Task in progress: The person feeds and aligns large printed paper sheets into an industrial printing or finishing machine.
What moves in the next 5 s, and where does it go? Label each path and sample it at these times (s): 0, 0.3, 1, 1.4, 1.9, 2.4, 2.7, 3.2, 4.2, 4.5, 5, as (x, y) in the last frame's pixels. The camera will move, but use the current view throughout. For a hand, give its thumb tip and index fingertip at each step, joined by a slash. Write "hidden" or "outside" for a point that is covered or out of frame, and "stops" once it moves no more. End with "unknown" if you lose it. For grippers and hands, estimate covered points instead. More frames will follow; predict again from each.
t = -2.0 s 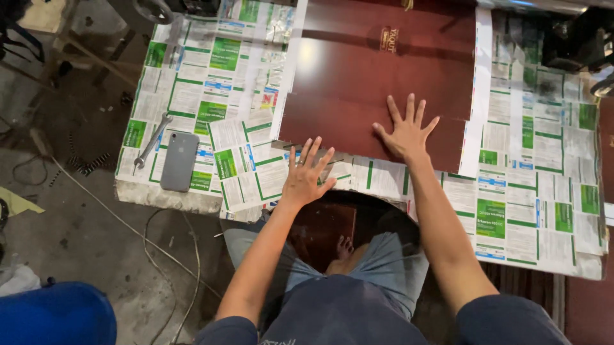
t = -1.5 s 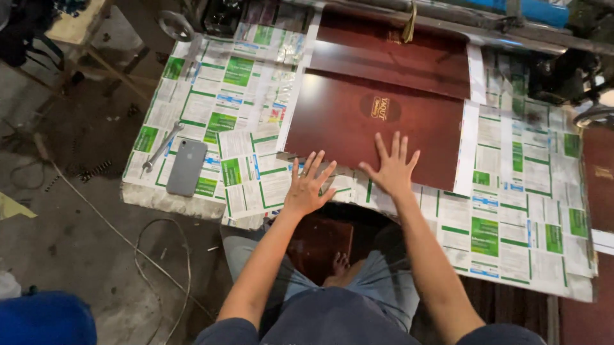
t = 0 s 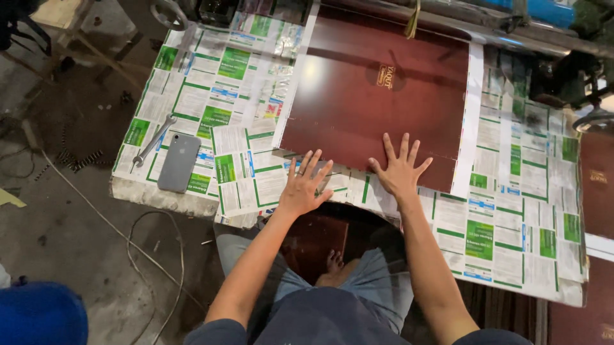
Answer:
maroon printed sheet: (386, 76) (387, 52) (391, 35) (391, 35) hidden hidden hidden hidden hidden hidden hidden
maroon printed sheet: hidden (366, 142) (380, 107) (384, 104) (384, 90) (385, 71) (390, 48) (392, 36) hidden hidden hidden
maroon printed sheet: hidden hidden hidden (363, 150) (363, 150) (363, 150) (363, 150) (379, 107) (382, 103) (389, 74) (394, 53)
right hand: (369, 160)/(386, 135) (373, 132)/(391, 106) (378, 179)/(378, 142) (396, 153)/(389, 140) (367, 174)/(388, 146) (371, 155)/(389, 126) (375, 130)/(394, 102) (365, 177)/(375, 144) (366, 178)/(379, 153) (367, 148)/(384, 122) (367, 134)/(390, 106)

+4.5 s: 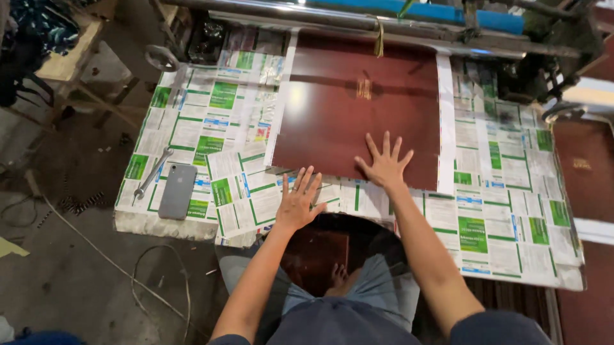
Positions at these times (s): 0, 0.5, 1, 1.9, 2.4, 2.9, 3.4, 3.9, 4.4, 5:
maroon printed sheet: (364, 89) (366, 70) (367, 66) hidden hidden hidden hidden hidden hidden hidden
maroon printed sheet: hidden (350, 154) (361, 128) (355, 121) (346, 118) (362, 116) (351, 101) (357, 62) (357, 51) hidden
maroon printed sheet: hidden hidden hidden hidden hidden hidden hidden (357, 129) (353, 109) (351, 106)
left hand: (325, 204)/(318, 174) (328, 207)/(321, 177) (329, 214)/(323, 182) (326, 207)/(317, 176) (234, 195)/(221, 174) (51, 174)/(71, 176) (325, 196)/(324, 172) (322, 189)/(324, 168) (320, 185)/(321, 162) (323, 192)/(325, 172)
right hand: (354, 159)/(367, 134) (353, 146)/(371, 119) (357, 145)/(372, 121) (368, 190)/(372, 164) (370, 173)/(366, 156) (393, 180)/(379, 162) (355, 169)/(369, 144) (357, 128)/(374, 106) (352, 177)/(355, 148) (379, 155)/(360, 138)

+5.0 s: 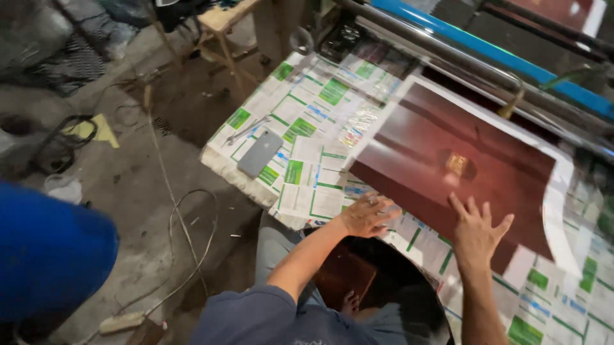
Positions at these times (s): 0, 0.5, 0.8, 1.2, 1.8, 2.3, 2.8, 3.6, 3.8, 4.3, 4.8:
maroon printed sheet: (457, 164) (459, 168) (476, 153) (482, 132) (485, 120) hidden hidden hidden hidden hidden hidden
maroon printed sheet: (422, 206) (422, 206) (422, 206) (422, 206) (449, 174) (460, 164) (463, 164) (467, 133) (482, 125) (489, 122) hidden
maroon printed sheet: hidden hidden hidden hidden hidden hidden hidden hidden (446, 190) (456, 174) (460, 173)
left hand: (385, 228)/(398, 212) (388, 233)/(400, 209) (387, 234)/(401, 209) (388, 234)/(402, 209) (384, 206)/(389, 196) (391, 225)/(402, 209) (389, 222)/(402, 207) (385, 224)/(396, 207) (387, 213)/(396, 196) (382, 204)/(395, 197) (388, 228)/(399, 206)
right hand: (460, 222)/(447, 198) (412, 236)/(438, 216) (425, 213)/(451, 198) (435, 191)/(460, 176) (421, 234)/(439, 211) (462, 220)/(460, 214) (425, 240)/(447, 220) (434, 194)/(459, 179) (447, 181)/(472, 169) (430, 238)/(447, 218) (481, 223)/(478, 211)

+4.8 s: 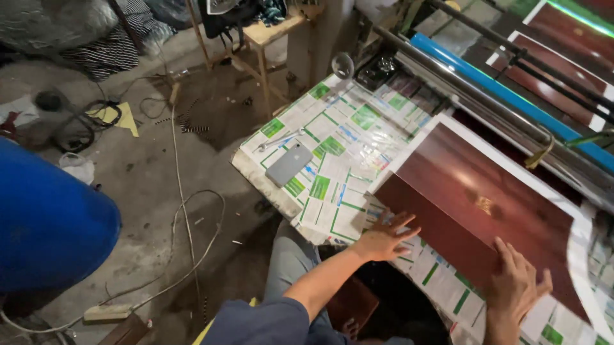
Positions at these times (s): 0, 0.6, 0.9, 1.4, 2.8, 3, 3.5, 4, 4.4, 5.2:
maroon printed sheet: (485, 204) (491, 190) (498, 180) (513, 163) hidden hidden hidden hidden hidden hidden
maroon printed sheet: (441, 233) (457, 221) (464, 216) (477, 205) (517, 185) (529, 168) (518, 159) (518, 159) hidden hidden
maroon printed sheet: hidden hidden hidden hidden (459, 228) (459, 228) (482, 201) (477, 198) (489, 196) (524, 180)
left hand: (406, 247)/(421, 226) (401, 248)/(413, 230) (401, 250)/(410, 230) (402, 247)/(413, 229) (403, 255)/(415, 229) (406, 254)/(419, 228) (405, 256)/(417, 232) (409, 256)/(418, 229) (402, 264)/(417, 237) (399, 264)/(412, 236)
right hand: (500, 256)/(498, 244) (441, 250)/(467, 236) (450, 239)/(475, 225) (453, 228)/(482, 215) (439, 246)/(468, 232) (450, 229)/(480, 216) (451, 228)/(480, 217) (456, 256)/(462, 234) (493, 255)/(485, 242) (445, 245)/(474, 235)

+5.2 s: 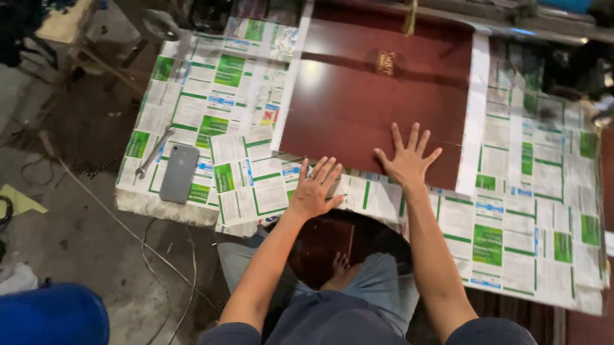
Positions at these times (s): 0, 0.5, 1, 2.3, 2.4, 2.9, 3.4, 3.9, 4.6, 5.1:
maroon printed sheet: (386, 63) (355, 40) (355, 40) hidden hidden hidden hidden hidden hidden hidden
maroon printed sheet: (365, 151) (369, 103) (359, 99) (383, 51) (381, 45) (377, 32) (377, 32) hidden hidden hidden
maroon printed sheet: hidden hidden hidden (363, 142) (363, 142) (372, 94) (374, 98) (373, 93) (378, 52) (387, 33)
maroon printed sheet: hidden hidden hidden hidden hidden hidden (366, 153) (366, 153) (366, 153) (369, 104)
left hand: (342, 197)/(338, 166) (340, 190)/(336, 160) (341, 183)/(337, 155) (340, 191)/(332, 159) (340, 192)/(332, 158) (341, 182)/(333, 151) (342, 190)/(338, 157) (343, 191)/(334, 156) (339, 189)/(334, 158) (342, 181)/(338, 154)
right hand: (374, 151)/(394, 124) (373, 127)/(393, 100) (379, 158)/(378, 129) (370, 139)/(386, 112) (372, 131)/(388, 104) (361, 162)/(374, 131) (388, 156)/(382, 141) (369, 176)/(382, 151) (374, 128)/(388, 103) (369, 155)/(385, 127)

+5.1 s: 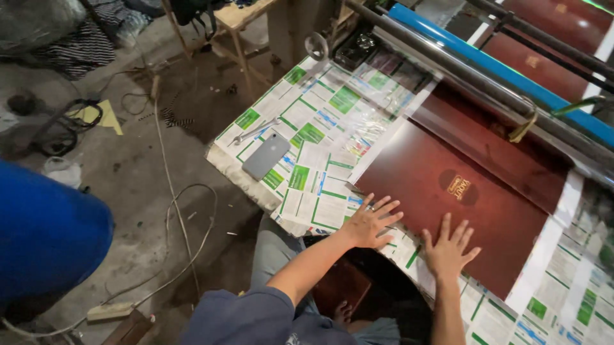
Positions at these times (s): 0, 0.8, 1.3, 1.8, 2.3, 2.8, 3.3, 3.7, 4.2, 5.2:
maroon printed sheet: (459, 187) (467, 186) (479, 175) (496, 148) (501, 148) hidden hidden hidden hidden hidden
maroon printed sheet: hidden hidden hidden (438, 212) (458, 197) (471, 183) (478, 171) (487, 155) (495, 153) (513, 142)
maroon printed sheet: hidden hidden hidden hidden hidden hidden (442, 213) (442, 213) (442, 213) (485, 185)
left hand: (391, 239)/(401, 214) (388, 253)/(402, 223) (388, 251)/(399, 222) (387, 248)/(400, 222) (390, 250)/(400, 227) (387, 252)/(394, 227) (392, 243)/(398, 206) (392, 241)/(398, 207) (389, 235)/(397, 211) (390, 242)/(402, 214)
right hand: (425, 230)/(452, 214) (436, 242)/(441, 227) (425, 231)/(451, 219) (442, 201)/(474, 191) (423, 258)/(439, 229) (432, 245)/(448, 227) (429, 227)/(454, 214) (440, 208)/(466, 196) (446, 208)/(473, 197) (467, 248)/(465, 227)

